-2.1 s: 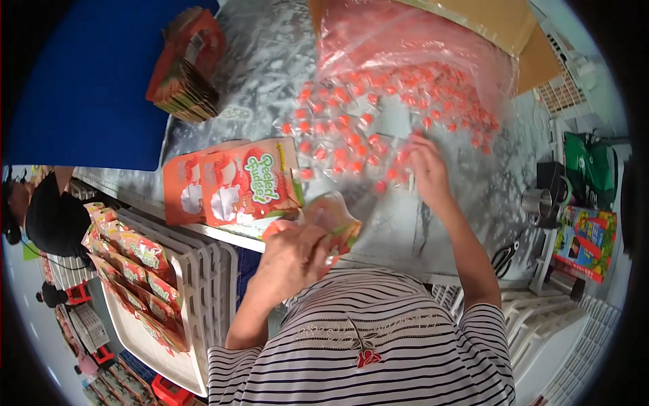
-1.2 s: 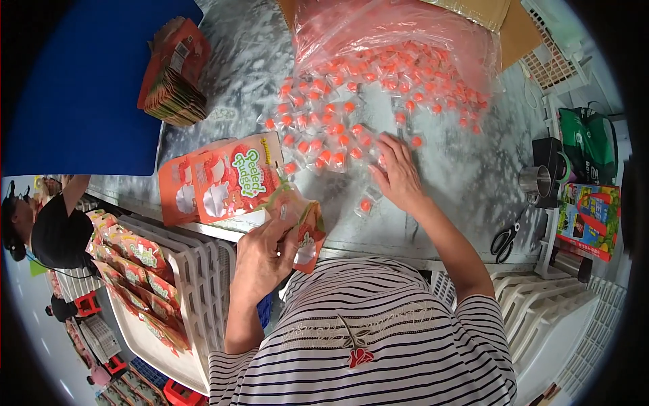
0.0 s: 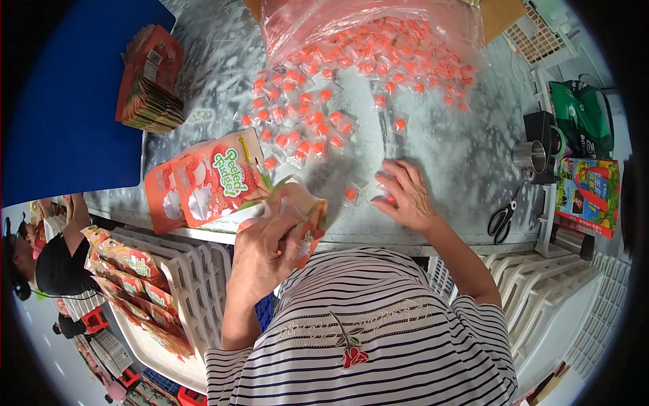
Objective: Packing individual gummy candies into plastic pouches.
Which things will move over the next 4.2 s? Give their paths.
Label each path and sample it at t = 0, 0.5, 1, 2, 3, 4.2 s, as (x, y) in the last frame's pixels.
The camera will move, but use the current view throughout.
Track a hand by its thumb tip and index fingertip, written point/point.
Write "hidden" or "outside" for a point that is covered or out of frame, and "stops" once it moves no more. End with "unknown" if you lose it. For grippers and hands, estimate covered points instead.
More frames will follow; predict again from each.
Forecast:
orange Peeled Fudge pouch: (294, 218) (304, 216) (284, 217) (277, 220) (287, 223) (310, 208)
handful of wrapped red gummies: (390, 188) (378, 188) (318, 199) hidden hidden hidden
handful of wrapped red gummies: hidden hidden hidden (363, 166) (349, 183) (342, 201)
left hand: (297, 233)/(295, 226) (332, 237)/(328, 235) (327, 241)/(328, 234) (273, 244)/(269, 234) (287, 244)/(285, 236) (332, 252)/(338, 234)
right hand: (377, 204)/(378, 177) (373, 165)/(367, 159) (318, 207)/(321, 194) (358, 171)/(353, 144) (338, 200)/(335, 173) (356, 214)/(343, 204)

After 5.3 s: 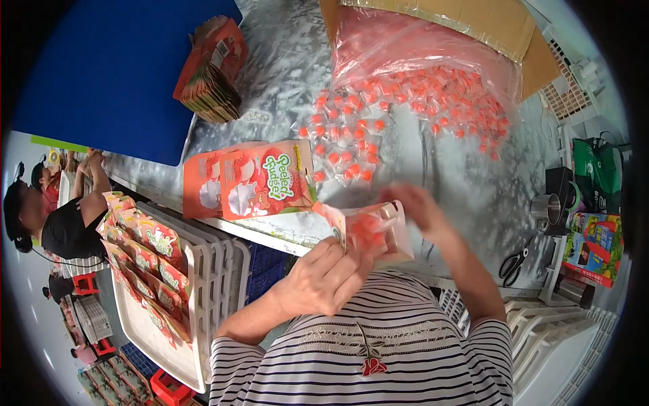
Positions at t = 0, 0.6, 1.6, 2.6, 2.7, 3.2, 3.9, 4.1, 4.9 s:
orange Peeled Fudge pouch: (365, 231) (353, 251) (304, 234) (300, 234) (301, 235) (314, 232) (351, 217) (351, 216) (342, 220)
handful of wrapped red gummies: hidden (354, 171) (389, 195) (386, 197) (386, 197) (376, 206) (387, 197) (366, 212) hidden
left hand: (349, 280)/(362, 260) (331, 290)/(348, 272) (296, 264)/(299, 253) (292, 263)/(298, 251) (293, 263)/(298, 251) (311, 258)/(315, 252) (356, 248)/(357, 234) (356, 249)/(361, 238) (337, 249)/(341, 240)
right hand: (389, 194)/(379, 199) (354, 230)/(356, 223) (416, 178)/(416, 164) (418, 183)/(418, 166) (413, 187)/(419, 163) (364, 219)/(364, 199) (375, 196)/(367, 174) (352, 211)/(349, 193) (379, 181)/(374, 171)

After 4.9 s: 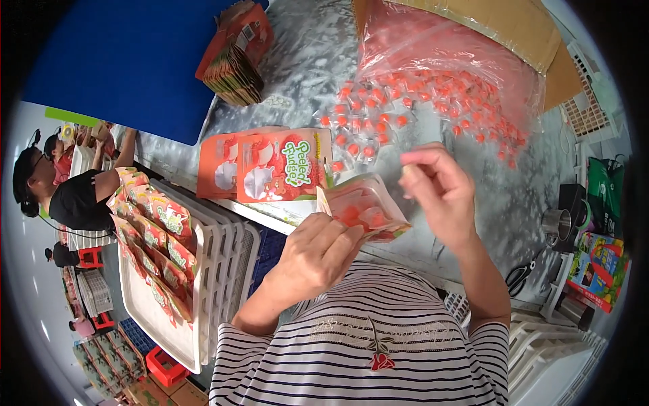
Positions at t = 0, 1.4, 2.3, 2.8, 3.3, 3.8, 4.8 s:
orange Peeled Fudge pouch: (363, 210) (373, 236) (375, 219) (396, 224) (387, 232) (381, 221) (101, 269)
left hand: (354, 239)/(361, 229) (370, 221)/(388, 215) (354, 191)/(360, 213) (366, 184)/(378, 189) (377, 192)/(384, 193) (374, 200)/(338, 163) (115, 273)/(87, 283)
right hand: (404, 176)/(401, 165) (397, 241)/(407, 224) (408, 184)/(419, 165) (436, 174)/(429, 180) (421, 189)/(416, 183) (430, 178)/(417, 171) (268, 236)/(248, 220)

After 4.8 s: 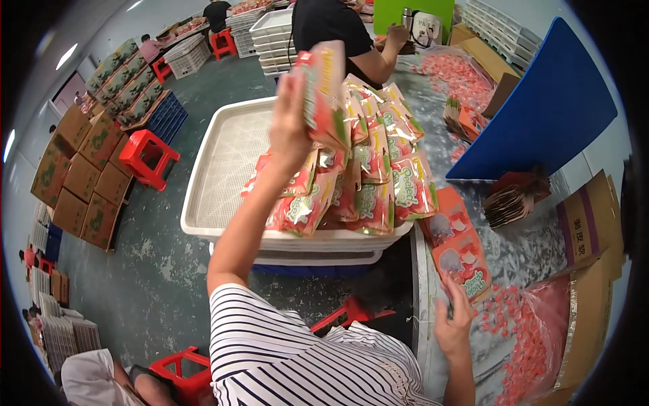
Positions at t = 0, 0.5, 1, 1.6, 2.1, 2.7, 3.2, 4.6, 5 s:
orange Peeled Fudge pouch: (320, 96) (289, 106) (354, 128) (354, 128) hidden hidden hidden hidden hidden
orange Peeled Fudge pouch: (463, 267) (463, 267) (463, 267) (457, 274) (439, 317) (445, 316) (447, 322) (438, 328) (423, 336)
left hand: (312, 115)/(301, 74) (297, 120)/(300, 107) (399, 237)/(416, 210) (438, 302)/(460, 297) (418, 353)/(445, 343) (442, 279)/(445, 259) (440, 280)/(435, 286) (457, 282)/(457, 289) (465, 281)/(456, 290)
right hand: (439, 303)/(448, 283) (457, 355)/(457, 351) (458, 327)/(457, 323) (465, 320)/(457, 316) (446, 340)/(442, 342) (458, 344)/(456, 345) (462, 349)/(464, 343) (459, 346)/(469, 341) (447, 351)/(460, 345)

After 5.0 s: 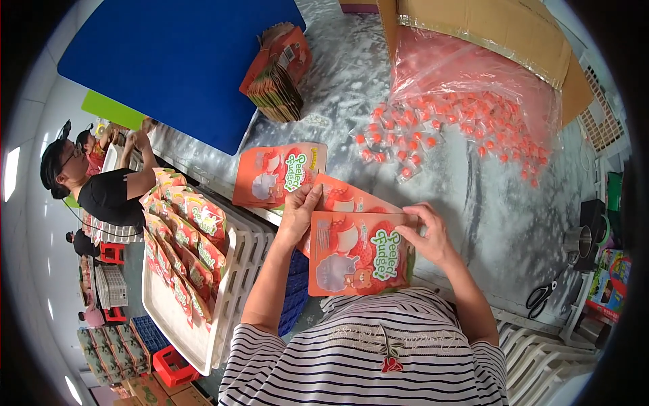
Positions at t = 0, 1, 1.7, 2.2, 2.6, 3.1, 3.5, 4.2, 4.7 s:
orange Peeled Fudge pouch: (360, 253) (368, 245) (373, 266) (371, 261) (368, 260) (362, 248) (361, 252) (357, 248) (364, 251)
thin stack of flat orange pouches: (350, 206) (280, 176) stops
handful of wrapped red gummies: hidden hidden hidden hidden hidden (409, 152) (409, 152) (427, 172) (438, 215)
left hand: (318, 186)/(325, 199) (378, 253)/(406, 229) (376, 274)/(397, 252) (370, 267)/(383, 250) (371, 275)/(385, 260) (375, 276)/(382, 264) (376, 272)/(386, 261) (372, 259)/(371, 250) (372, 260)/(378, 254)
right hand: (400, 230)/(405, 209) (399, 250)/(403, 246) (384, 268)/(387, 261) (390, 259)/(391, 266) (396, 266)/(399, 260) (391, 260)/(389, 255) (395, 241)/(393, 232) (411, 194)/(410, 169) (484, 205)/(482, 190)

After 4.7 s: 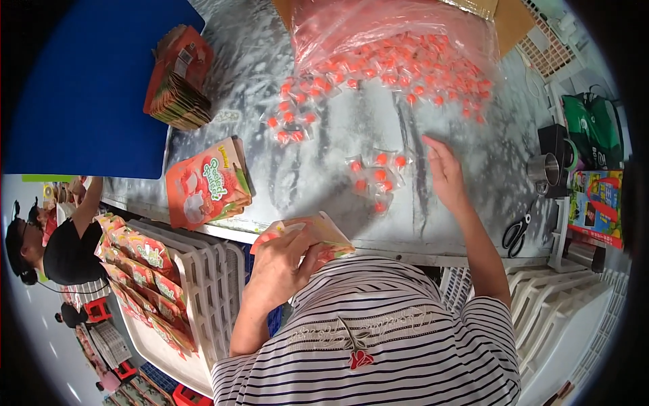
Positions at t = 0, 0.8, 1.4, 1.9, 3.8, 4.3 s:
orange Peeled Fudge pouch: (306, 240) (310, 239) (306, 238) (311, 222) (280, 229) (279, 234)
handful of wrapped red gummies: (379, 178) (375, 179) (371, 189) (347, 188) hidden hidden
handful of wrapped red gummies: (290, 126) (290, 126) (290, 126) (290, 126) (287, 135) (324, 159)
left hand: (316, 249)/(319, 241) (321, 249)/(320, 242) (319, 246)/(319, 236) (338, 233)/(332, 224) (284, 238)/(281, 235) (284, 248)/(279, 243)
right hand: (429, 155)/(422, 140) (351, 150)/(358, 138) (362, 194)/(360, 180) (343, 174)/(337, 168) (284, 163)/(277, 137) (303, 175)/(299, 151)

